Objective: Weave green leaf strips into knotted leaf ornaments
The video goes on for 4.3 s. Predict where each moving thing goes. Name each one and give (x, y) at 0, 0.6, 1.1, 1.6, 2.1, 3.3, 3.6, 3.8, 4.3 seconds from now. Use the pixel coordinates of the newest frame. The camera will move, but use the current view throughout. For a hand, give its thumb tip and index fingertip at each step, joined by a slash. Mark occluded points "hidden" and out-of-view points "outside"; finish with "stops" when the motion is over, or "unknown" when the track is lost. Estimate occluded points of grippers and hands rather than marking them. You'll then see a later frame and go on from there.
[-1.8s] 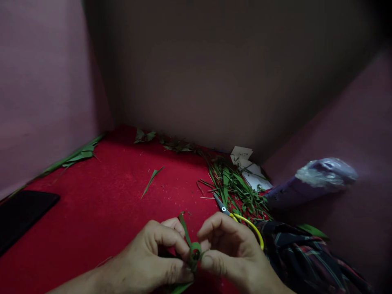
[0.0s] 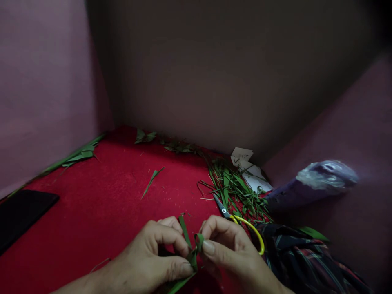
woven green leaf ornament: (193, 255) (192, 253) (192, 252) (192, 252) (190, 250) (186, 242) (188, 240) (189, 248) (187, 263)
left hand: (196, 268)/(190, 275) (192, 266)/(191, 271) (192, 266)/(187, 270) (190, 264)/(188, 267) (190, 259)/(187, 269) (188, 243)/(186, 258) (179, 243)/(197, 231) (177, 247)/(204, 246) (164, 258)/(188, 262)
right hand: (204, 247)/(204, 247) (202, 243)/(203, 243) (204, 242)/(204, 250) (202, 243)/(205, 248) (201, 247)/(201, 247) (201, 255)/(187, 245) (201, 260)/(187, 252) (198, 268)/(193, 248) (205, 257)/(195, 263)

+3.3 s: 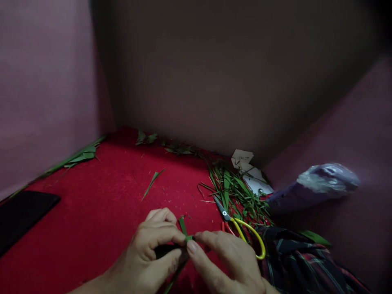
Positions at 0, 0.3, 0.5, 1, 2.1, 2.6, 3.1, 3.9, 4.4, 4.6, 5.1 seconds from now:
woven green leaf ornament: (187, 245) (189, 242) (190, 251) (187, 266) (187, 265) (179, 259) (176, 257) (193, 259) (186, 256) stops
left hand: (188, 246)/(186, 261) (180, 246)/(198, 234) (177, 250)/(205, 249) (165, 260)/(189, 265) (165, 264)/(184, 267) (173, 274)/(184, 290) unknown
right hand: (202, 258)/(188, 248) (202, 263)/(188, 254) (199, 271)/(194, 251) (205, 261)/(195, 266) (205, 291)/(198, 253) (203, 283)/(201, 285) outside/(206, 290) (199, 262)/(204, 270) (202, 248)/(199, 260) (201, 245)/(200, 261) (196, 241)/(198, 257)

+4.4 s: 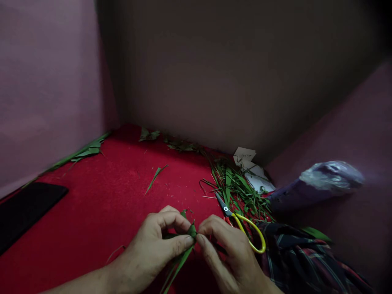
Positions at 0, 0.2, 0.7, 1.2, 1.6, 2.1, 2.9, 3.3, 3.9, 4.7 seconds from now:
woven green leaf ornament: (188, 245) (186, 248) (186, 247) (186, 251) (181, 257) (181, 251) (183, 254) stops
left hand: (195, 239)/(193, 241) (195, 238)/(192, 241) (196, 236)/(188, 237) (201, 235)/(189, 237) (200, 237)/(188, 241) (197, 235)/(193, 241) (202, 239)/(195, 235) (201, 243)/(194, 239) (200, 243)/(196, 233) (201, 234)/(189, 239)
right hand: (204, 238)/(201, 249) (202, 236)/(202, 250) (198, 232)/(200, 247) (197, 231)/(202, 249) (197, 238)/(200, 254) (198, 236)/(201, 252) (200, 233)/(203, 251) (200, 235)/(203, 251) (198, 243)/(201, 259) (199, 238)/(204, 255)

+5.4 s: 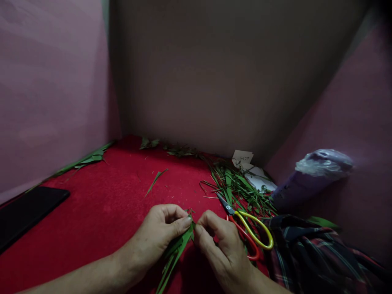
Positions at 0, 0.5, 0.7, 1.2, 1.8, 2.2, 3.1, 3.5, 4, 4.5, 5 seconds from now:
woven green leaf ornament: (182, 243) (183, 241) (183, 240) (183, 247) (183, 245) (195, 233) (192, 240) (197, 248) (194, 238) (191, 245) (184, 251)
left hand: (197, 219)/(189, 229) (197, 217)/(188, 227) (196, 214)/(190, 227) (198, 230)/(194, 224) (198, 225)/(195, 224) (187, 227)/(201, 228) (174, 254)/(197, 269) (185, 243)/(206, 245) (197, 228)/(197, 234) (201, 228)/(199, 232) (201, 224)/(195, 233)
right hand: (199, 225)/(206, 243) (199, 223)/(204, 240) (200, 224)/(206, 239) (201, 224)/(206, 240) (200, 223)/(205, 239) (204, 234)/(198, 235) (214, 253)/(204, 255) (209, 244)/(201, 238) (204, 229)/(201, 238) (203, 228)/(204, 242) (203, 230)/(202, 244)

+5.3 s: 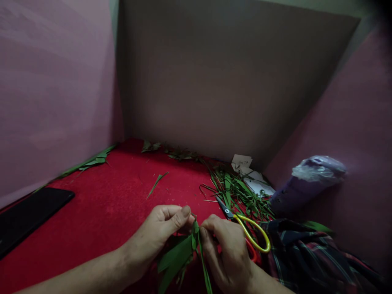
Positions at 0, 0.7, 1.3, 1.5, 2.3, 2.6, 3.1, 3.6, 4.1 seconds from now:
woven green leaf ornament: (186, 248) (184, 249) (183, 248) (182, 250) (182, 246) (179, 242) (180, 243) (188, 251) (185, 256)
left hand: (194, 207)/(195, 230) (200, 233)/(195, 221) (201, 230)/(194, 230) (202, 229)/(198, 228) (198, 220)/(190, 228) (193, 214)/(188, 223) (197, 217)/(190, 223) (202, 229)/(195, 228) (198, 230)/(193, 232)
right hand: (204, 232)/(202, 243) (202, 234)/(202, 247) (204, 231)/(201, 240) (204, 231)/(200, 239) (204, 233)/(198, 236) (199, 239)/(191, 228) (200, 234)/(194, 230) (205, 231)/(203, 230) (202, 232)/(198, 233)

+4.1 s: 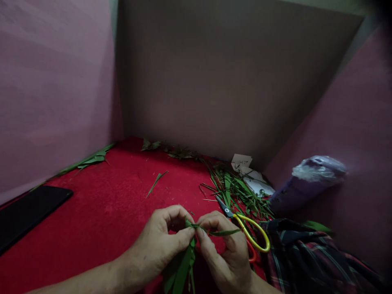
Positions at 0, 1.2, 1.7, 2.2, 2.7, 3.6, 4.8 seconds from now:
woven green leaf ornament: (186, 256) (176, 246) (176, 244) (176, 244) (174, 242) (174, 243) (180, 255)
left hand: (199, 230)/(194, 232) (192, 215)/(185, 220) (190, 211)/(184, 215) (189, 214)/(185, 217) (189, 211)/(183, 214) (189, 215)/(186, 216) (193, 229)/(193, 235)
right hand: (203, 232)/(199, 233) (213, 219)/(207, 230) (212, 215)/(214, 221) (214, 207)/(213, 210) (219, 203)/(214, 205) (228, 199)/(218, 200) (202, 231)/(194, 229)

